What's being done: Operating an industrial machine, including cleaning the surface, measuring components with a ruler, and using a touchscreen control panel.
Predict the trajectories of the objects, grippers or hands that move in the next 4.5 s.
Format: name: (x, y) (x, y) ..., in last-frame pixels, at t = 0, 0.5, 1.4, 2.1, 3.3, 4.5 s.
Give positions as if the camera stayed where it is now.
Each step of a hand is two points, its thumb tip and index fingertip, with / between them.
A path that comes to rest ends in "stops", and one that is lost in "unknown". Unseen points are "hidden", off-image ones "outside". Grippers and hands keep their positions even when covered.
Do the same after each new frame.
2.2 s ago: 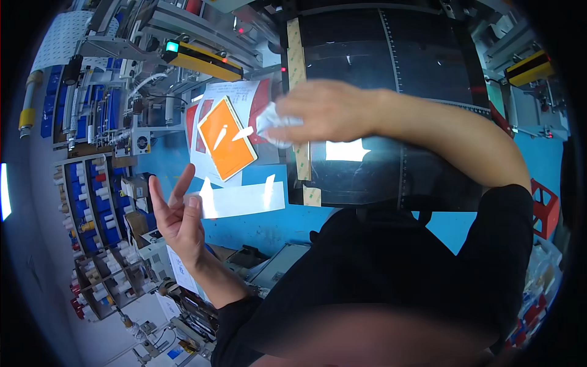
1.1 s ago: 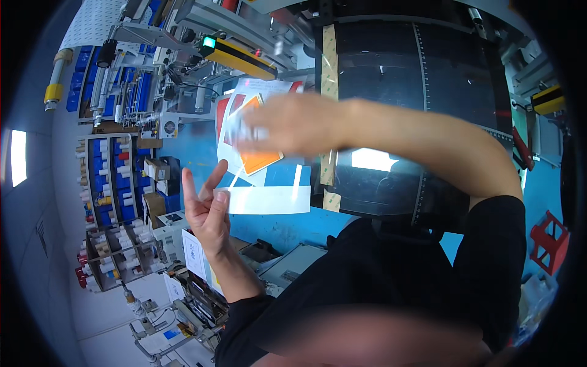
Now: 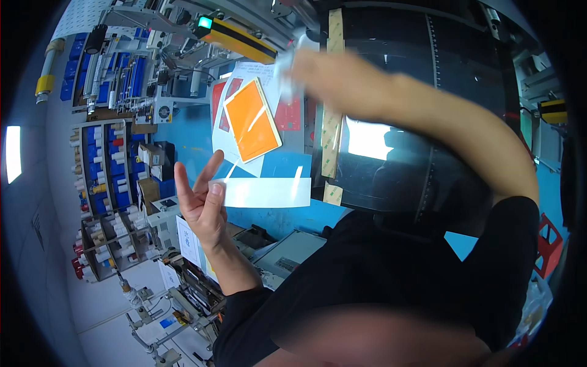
white wiping cloth: (288, 72) (251, 108) (244, 116) (313, 120) (140, 39) (356, 11)
left hand: (218, 187)/(175, 159) (217, 186)/(172, 159) (219, 184)/(171, 152) (216, 187)/(164, 157) (218, 176)/(174, 146) (219, 185)/(171, 152)
right hand: (310, 88)/(290, 77) (282, 112)/(258, 109) (276, 124)/(269, 119) (338, 131)/(323, 124) (163, 51)/(147, 49) (368, 16)/outside

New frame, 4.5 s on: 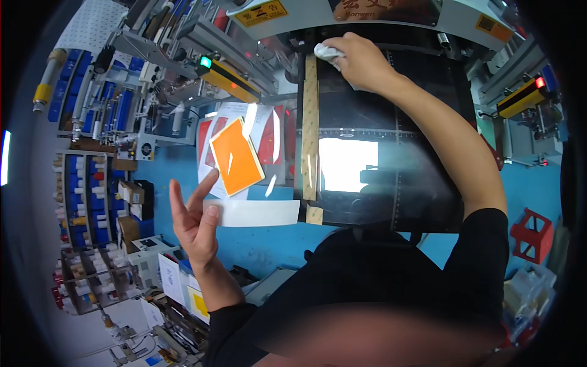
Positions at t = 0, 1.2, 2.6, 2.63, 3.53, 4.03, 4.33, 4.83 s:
white wiping cloth: (327, 54) (507, 120) (352, 103) (351, 108) (305, 104) (300, 170) (301, 178) (303, 191)
clear film with white strip: (255, 213) (362, 205) (335, 207) (326, 209) (246, 213) stops
left hand: (213, 207)/(171, 174) (422, 209)/(452, 180) (412, 227)/(435, 183) (401, 229)/(424, 183) (197, 203)/(158, 172) (191, 207)/(156, 183) stops
right hand: (337, 58)/(326, 43) (511, 120)/(509, 99) (351, 95)/(344, 94) (350, 101)/(343, 100) (325, 113)/(303, 103) (323, 175)/(311, 169) (325, 57)/(318, 56) (323, 205)/(319, 195)

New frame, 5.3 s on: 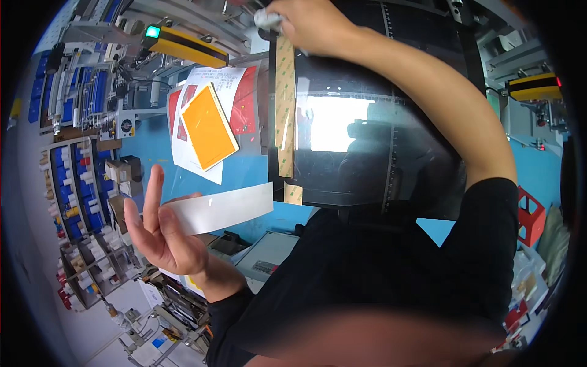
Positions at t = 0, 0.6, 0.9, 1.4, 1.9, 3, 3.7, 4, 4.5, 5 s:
white wiping cloth: (267, 19) (452, 139) (498, 157) (473, 135) (386, 33) (512, 75) (509, 92) (509, 104) (504, 108) (494, 94)
clear film with white strip: (222, 208) (314, 210) (345, 195) (337, 197) (323, 198) (355, 191) (358, 188) (362, 186) (375, 186) (375, 186)
left hand: (158, 211)/(121, 193) (406, 229)/(434, 206) (429, 205)/(446, 180) (432, 218)/(443, 197) (426, 224)/(441, 202) (422, 198)/(440, 180) (425, 221)/(434, 187) (408, 236)/(436, 199) (414, 65)/(407, 26) (415, 56)/(408, 20)
right hand: (283, 25)/(276, 21) (454, 155)/(448, 130) (503, 167)/(503, 146) (483, 140)/(478, 117) (392, 28)/(385, 20) (522, 81)/(518, 65) (522, 100)/(518, 82) (519, 110)/(515, 92) (517, 114)/(513, 93) (510, 103)/(502, 82)

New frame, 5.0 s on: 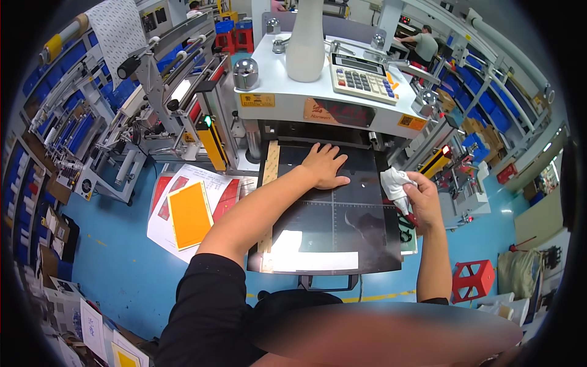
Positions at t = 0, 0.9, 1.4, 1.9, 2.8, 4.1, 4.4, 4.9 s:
white wiping cloth: (395, 186) (408, 215) (420, 203) (293, 341) hidden hidden hidden hidden
translucent white plastic bottle: (306, 46) (306, 46) (321, 55) (139, 324) hidden hidden hidden hidden
left hand: (347, 178)/(346, 156) outside (348, 11)/(328, 6) unknown
right hand: (406, 187)/(401, 177) (417, 214)/(415, 204) (426, 203)/(422, 191) (282, 172)/(276, 159) unknown

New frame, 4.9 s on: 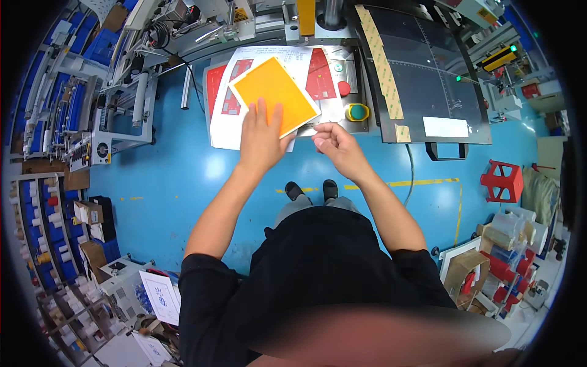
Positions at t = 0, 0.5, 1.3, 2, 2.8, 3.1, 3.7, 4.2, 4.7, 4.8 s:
orange and cream rectangular card: (274, 96) (253, 76) (197, 140) (240, 308) (231, 315) (218, 294) (217, 189) (197, 158) (197, 148) (205, 147)
white printed paper with red diagram: (243, 108) (266, 112) (264, 117) (196, 280) (205, 311) (200, 318) stops
clear plastic ruler: (321, 67) (321, 67) hidden hidden hidden hidden (246, 102) (257, 100) (290, 104) (271, 118)
left hand: (288, 135)/(277, 104) (242, 103)/(245, 89) (185, 175)/(192, 160) (246, 327)/(233, 307) (242, 331)/(232, 315) (225, 318)/(218, 302) (198, 216)/(197, 197) (175, 179)/(181, 164) (175, 165)/(185, 144) (178, 158)/(192, 141)
right hand: (317, 141)/(314, 131) (307, 120)/(310, 117) (316, 143)/(312, 140) (226, 249)/(220, 246) (224, 292)/(220, 289) (213, 268)/(210, 267) (266, 103)/(263, 80) (268, 97)/(268, 88) (265, 91)/(262, 75) (251, 115)/(245, 96)

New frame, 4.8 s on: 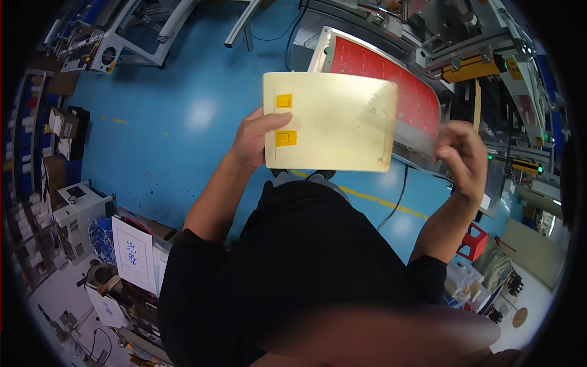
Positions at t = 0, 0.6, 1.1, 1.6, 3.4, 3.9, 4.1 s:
orange and cream rectangular card: (329, 121) (364, 155) (368, 156) (374, 158) (368, 160) (371, 159) (385, 156)
clear plastic ruler: (413, 138) (376, 137) (379, 141) (384, 145) (396, 157) (391, 152) (400, 151)
left hand: (283, 114)/(298, 100) (341, 128)/(350, 127) (342, 134)/(354, 128) (344, 135)/(356, 129) (304, 116)/(332, 106) (318, 125)/(334, 114) (350, 127)/(361, 117)
right hand: (435, 143)/(435, 122) (406, 159)/(402, 129) (406, 164)/(408, 132) (416, 164)/(426, 137) (447, 178)/(454, 147) (444, 168)/(447, 140) (450, 166)/(449, 146)

